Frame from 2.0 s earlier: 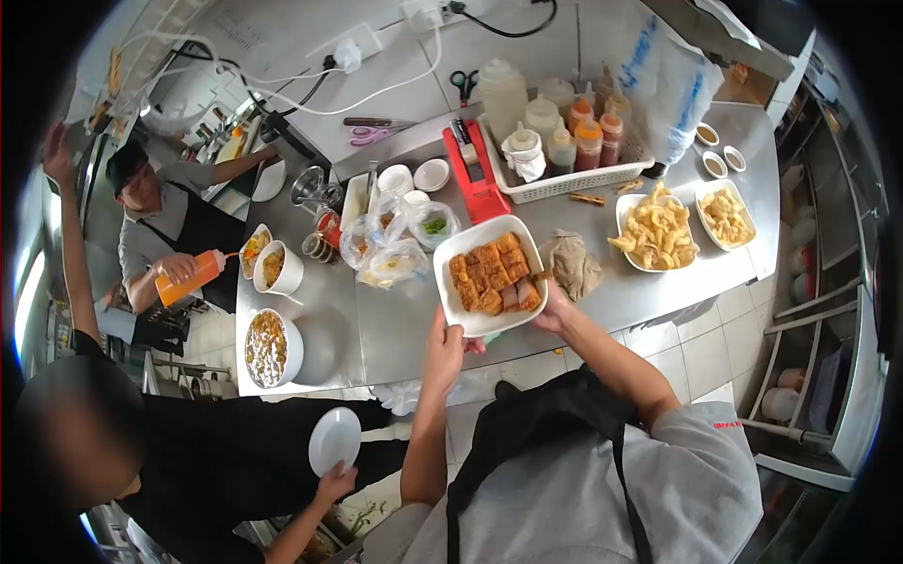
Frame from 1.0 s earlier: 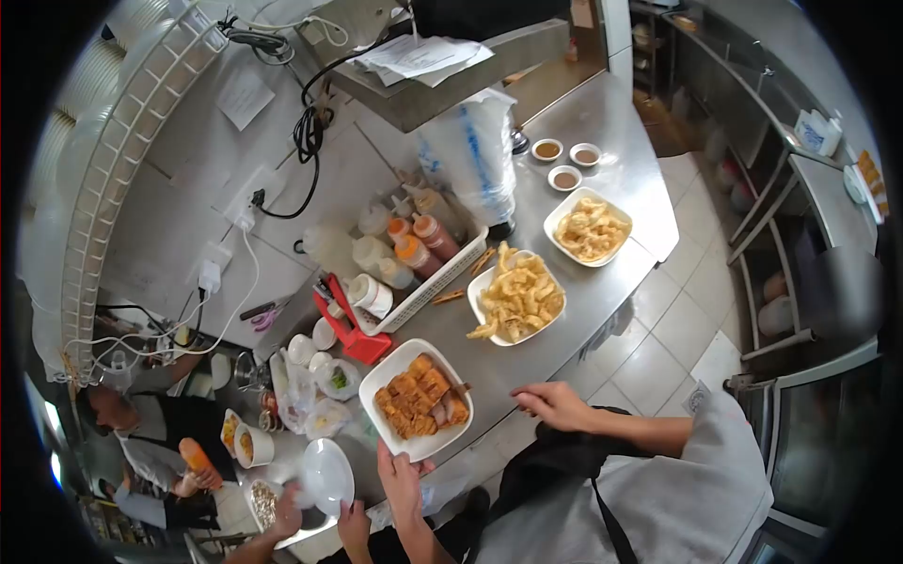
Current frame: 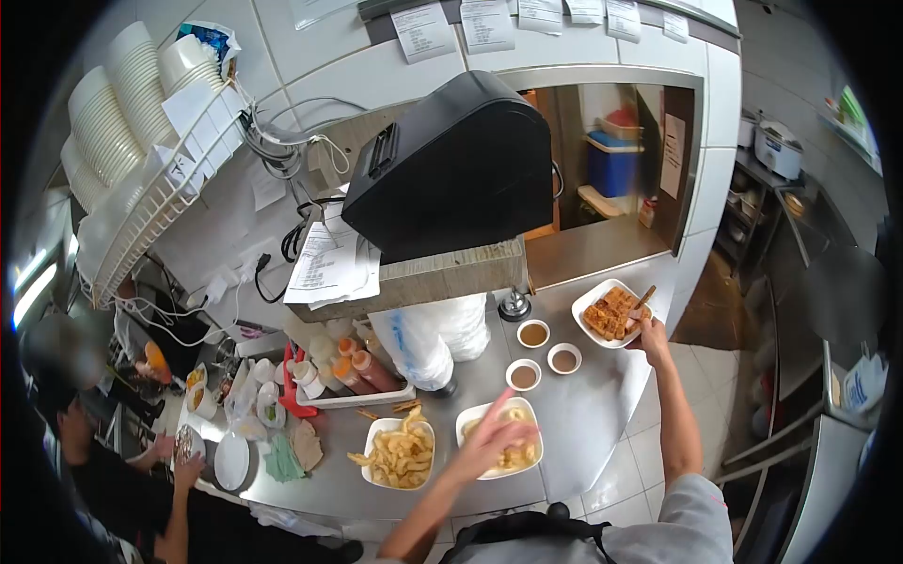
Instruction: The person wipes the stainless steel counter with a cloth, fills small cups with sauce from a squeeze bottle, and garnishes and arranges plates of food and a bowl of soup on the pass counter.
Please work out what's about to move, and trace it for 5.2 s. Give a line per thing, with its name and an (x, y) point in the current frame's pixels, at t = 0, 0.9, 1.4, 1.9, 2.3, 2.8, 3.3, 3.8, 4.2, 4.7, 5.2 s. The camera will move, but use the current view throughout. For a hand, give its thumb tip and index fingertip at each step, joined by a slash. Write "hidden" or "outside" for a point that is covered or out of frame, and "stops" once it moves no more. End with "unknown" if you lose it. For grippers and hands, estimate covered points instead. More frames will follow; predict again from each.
wooden clothespin: (645, 296) (617, 279) (617, 277) (617, 277) (617, 277) hidden hidden hidden hidden hidden hidden
left hand: (514, 426)/(507, 389) (377, 503)/(366, 486) (352, 515)/(369, 518) (354, 519)/(383, 535) (341, 512)/(357, 511) (260, 515)/(261, 510) (246, 501)/(249, 497) (223, 499)/(228, 497) (221, 503)/(226, 502) stops
right hand: (643, 317)/(635, 317) (628, 304)/(625, 313) (661, 251)/(655, 267) (667, 275)/(668, 276) (662, 294)/(661, 279) (270, 471)/(270, 467) (267, 404)/(267, 406) (269, 407)/(269, 404) (203, 431)/(204, 428) (185, 438)/(183, 435) (239, 396)/(242, 395)

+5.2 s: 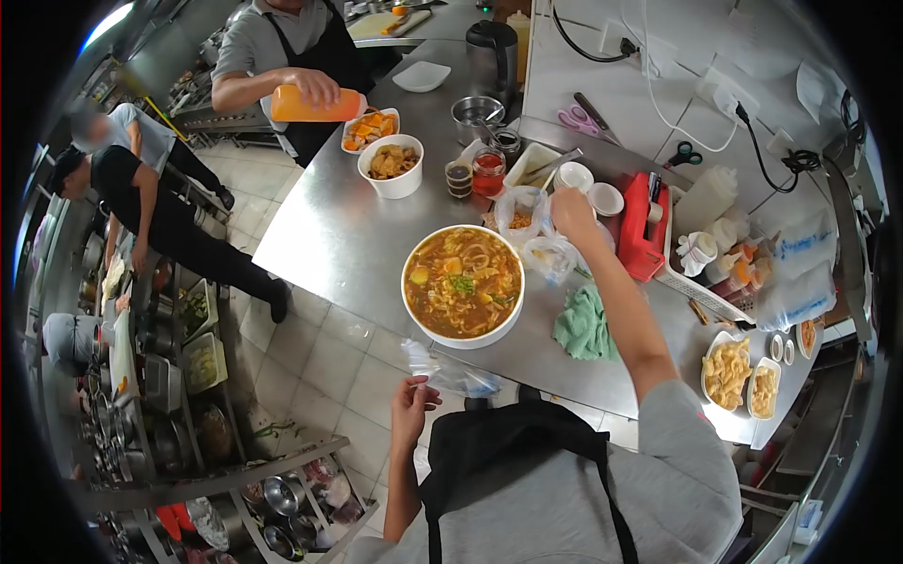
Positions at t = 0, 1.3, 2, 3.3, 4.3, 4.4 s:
green cloth: (586, 323) (586, 323) (543, 338) (496, 351) (651, 375) (665, 382)
left hand: (423, 384)/(427, 379) (429, 379)/(433, 373) (430, 334)/(407, 301) (419, 404)/(405, 384) (657, 376)/(646, 358) (680, 394)/(670, 373)
right hand: (557, 204)/(559, 204) (475, 282)/(463, 279) (542, 306)/(539, 294) (501, 384)/(502, 376) (677, 412)/(675, 395) (688, 404)/(686, 386)

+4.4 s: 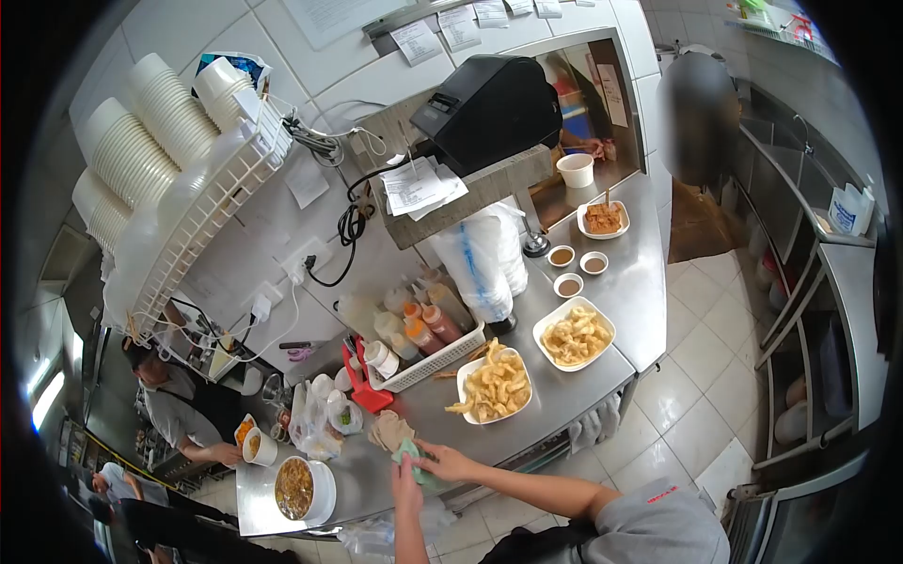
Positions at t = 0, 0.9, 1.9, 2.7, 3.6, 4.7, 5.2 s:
white square dish of brown fried rolls: (602, 219) (602, 219) (602, 219) (602, 219) (602, 219) (602, 216) (589, 190)
green cloth: (409, 455) (404, 460) (418, 467) (440, 495) hidden (422, 427) (422, 427)
white square dish of food in orange sauce: (246, 430) (246, 430) (289, 495) (411, 505) (423, 465) (606, 290) (636, 226)
wooden clothespin: (608, 197) (608, 197) (608, 197) (608, 197) (608, 197) (607, 194) (585, 170)
left hand: (406, 457)/(405, 448) (395, 541)/(404, 540) (262, 511)/(271, 511) (373, 536)/(381, 529) (377, 484)/(388, 477) (581, 314)/(579, 306) (625, 242)/(626, 245)
right hand: (418, 457)/(414, 446) (411, 463)/(406, 464) (399, 472)/(394, 463) (417, 469)/(408, 465) (403, 449)/(378, 455) (625, 223)/(622, 228) (609, 190)/(606, 196)

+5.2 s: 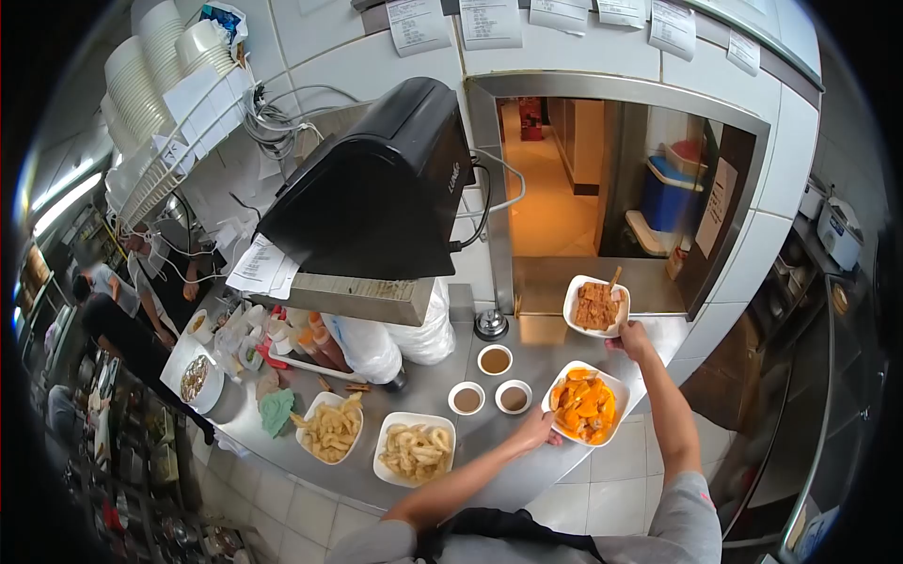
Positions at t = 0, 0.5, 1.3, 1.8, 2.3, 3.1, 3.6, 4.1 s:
white square dish of food in orange sauce: (586, 403) (596, 372) stops
left hand: (551, 413)/(557, 412) (568, 383)/(569, 382) (429, 498)/(442, 500) (353, 524)/(366, 524) (347, 506)/(357, 509) (309, 509)/(315, 502) (310, 492)/(306, 484) (271, 438)/(273, 432)
right hand: (619, 322)/(614, 325) (616, 305)/(610, 310) (542, 95)/(533, 57) (627, 132)/(626, 113) (589, 403)/(580, 394) (593, 389)/(594, 371) (465, 460)/(466, 451) (394, 403)/(397, 398)

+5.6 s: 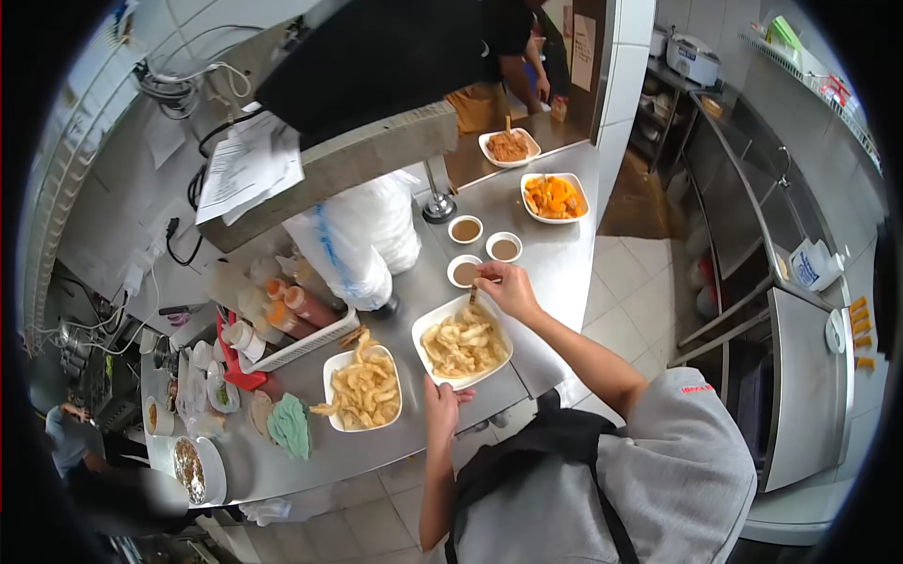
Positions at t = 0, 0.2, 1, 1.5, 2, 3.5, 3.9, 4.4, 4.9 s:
white square dish of food in orange sauce: (553, 197) (553, 197) (550, 172) stops
white square dish of pale creamy food: (463, 343) (478, 344) (563, 261) (566, 250) (570, 246) (569, 226) stops
wooden clothespin: (474, 293) (489, 287) (572, 226) (574, 218) (576, 212) (583, 206) stops
white paper order ticket: outside outside outside outside outside outside (465, 128) (175, 97) (184, 98)
left hand: (446, 383)/(447, 370) (457, 387)/(460, 371) (546, 296)/(544, 286) (551, 284)/(546, 276) (562, 288)/(547, 275) (543, 302)/(512, 288) (457, 158)/(375, 179) (174, 115)/(180, 116) (181, 95)/(170, 111)
right hand: (480, 278)/(483, 269) (560, 226)/(558, 226) (568, 191)/(561, 194) (576, 176)/(572, 180) (595, 141)/(584, 144) outside (568, 198)/(560, 188) outside outside

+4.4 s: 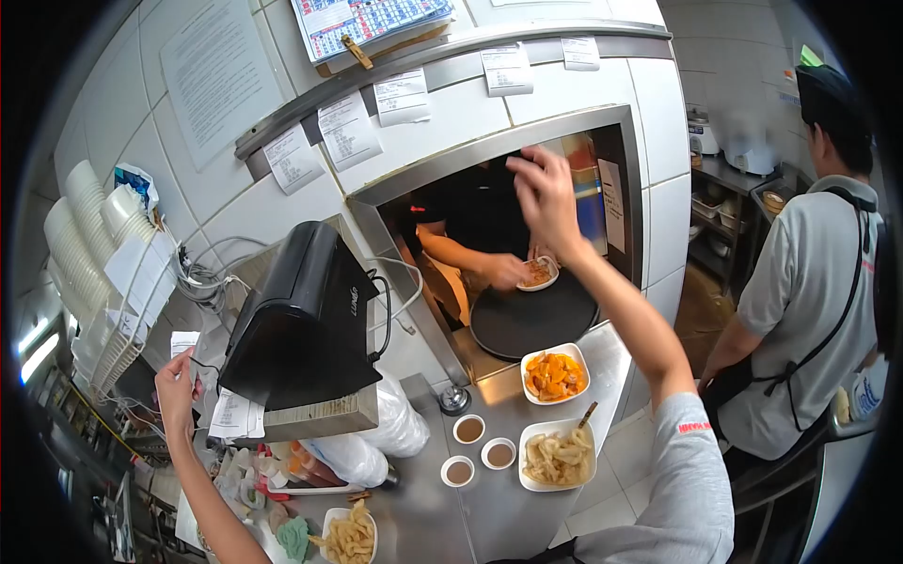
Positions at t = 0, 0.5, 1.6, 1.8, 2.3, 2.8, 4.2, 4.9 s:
white paper order ticket: (183, 347) (186, 356) (198, 368) (243, 411) (235, 415) (235, 415) (235, 415) hidden
left hand: (187, 358)/(193, 351) (185, 352)/(185, 350) (192, 358)/(198, 350) (234, 391)/(233, 387) (196, 424)/(167, 407) (328, 562)/(321, 551) outside/(336, 560) outside
right hand: (525, 181)/(517, 163) (477, 93)/(463, 77) (545, 77)/(527, 52) (650, 283)/(638, 271) (598, 445)/(588, 440) (440, 533)/(436, 530) outside outside

